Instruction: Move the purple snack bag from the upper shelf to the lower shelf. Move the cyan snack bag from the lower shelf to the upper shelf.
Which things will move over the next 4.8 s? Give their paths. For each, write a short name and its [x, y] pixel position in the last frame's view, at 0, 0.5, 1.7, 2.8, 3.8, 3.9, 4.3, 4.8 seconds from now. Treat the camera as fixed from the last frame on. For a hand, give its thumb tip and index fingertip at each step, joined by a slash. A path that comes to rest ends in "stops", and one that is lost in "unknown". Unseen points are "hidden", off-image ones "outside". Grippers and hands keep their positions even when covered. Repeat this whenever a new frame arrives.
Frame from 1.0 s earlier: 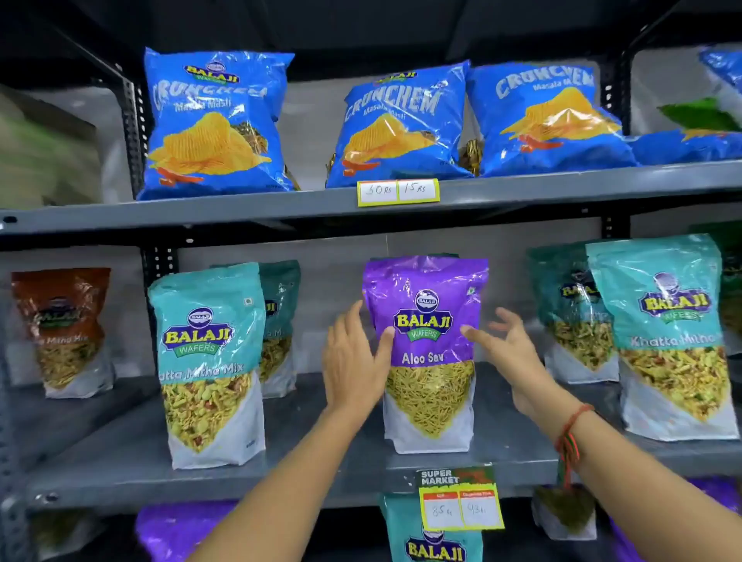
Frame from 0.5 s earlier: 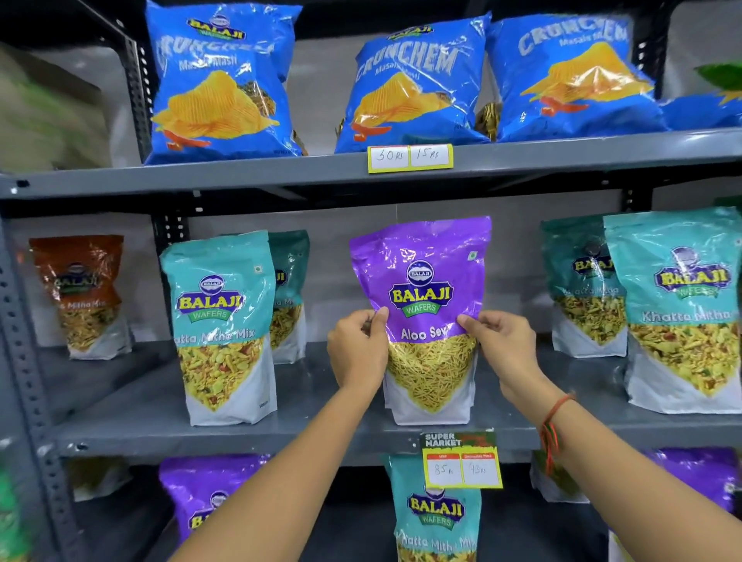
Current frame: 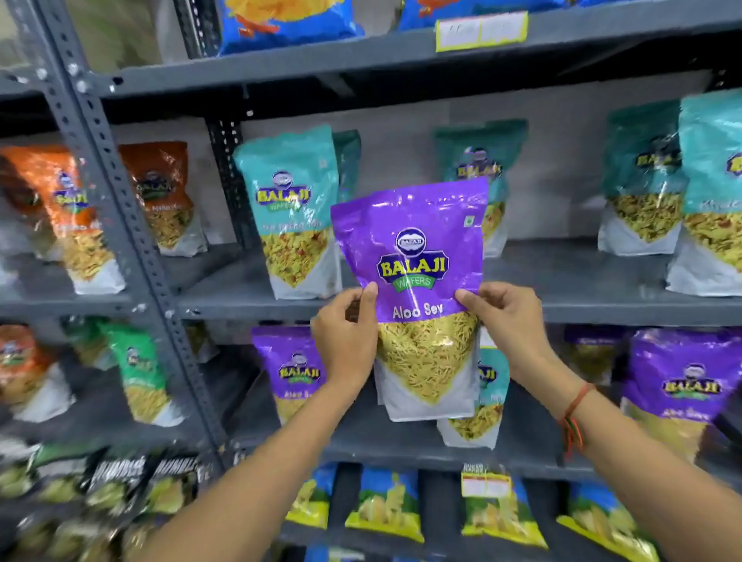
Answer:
purple Aloo Sev snack bag: [419, 301] [383, 396] [383, 379] stops
cyan Khatta Mitha Mix snack bag: [488, 394] [488, 394] [472, 381] [494, 400] [468, 214] [468, 214] [469, 215] [489, 211]
left hand: [370, 284]/[371, 311] [351, 386]/[343, 414] [459, 393]/[430, 380] [446, 389]/[450, 400] [434, 198]/[433, 213] [446, 213]/[435, 218] [456, 290]/[439, 265] [475, 284]/[457, 255]
right hand: [456, 290]/[456, 303] [408, 395]/[428, 412] [497, 389]/[507, 384] [540, 395]/[539, 408] [508, 202]/[506, 216] [495, 220]/[500, 217] [481, 295]/[484, 255] [499, 290]/[503, 252]

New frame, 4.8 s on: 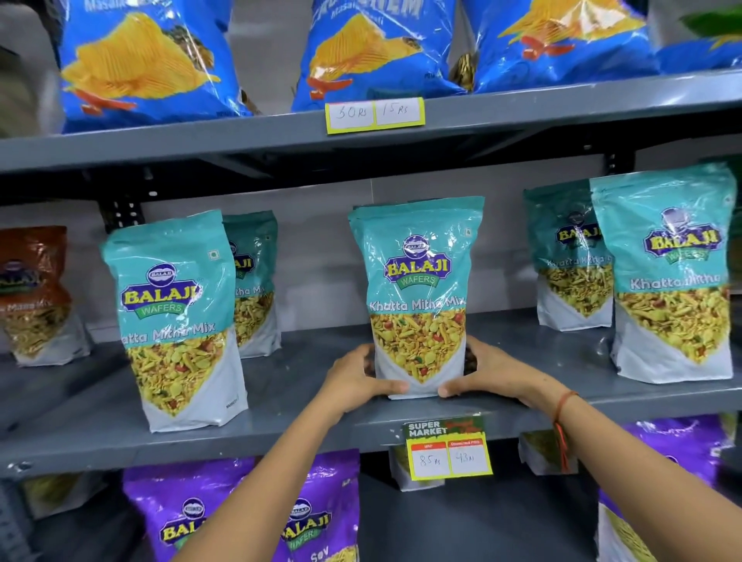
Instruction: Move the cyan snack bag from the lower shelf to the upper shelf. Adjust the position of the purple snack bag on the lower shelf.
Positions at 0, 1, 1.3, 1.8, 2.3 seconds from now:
purple Aloo Sev snack bag: [318, 519] [318, 519] [309, 537] [367, 522] [413, 519]
left hand: [409, 391]/[388, 351] outside outside outside outside/[384, 550]
right hand: [439, 397]/[439, 343] outside/[369, 520] outside/[351, 561] outside/[399, 542] outside/[439, 528]

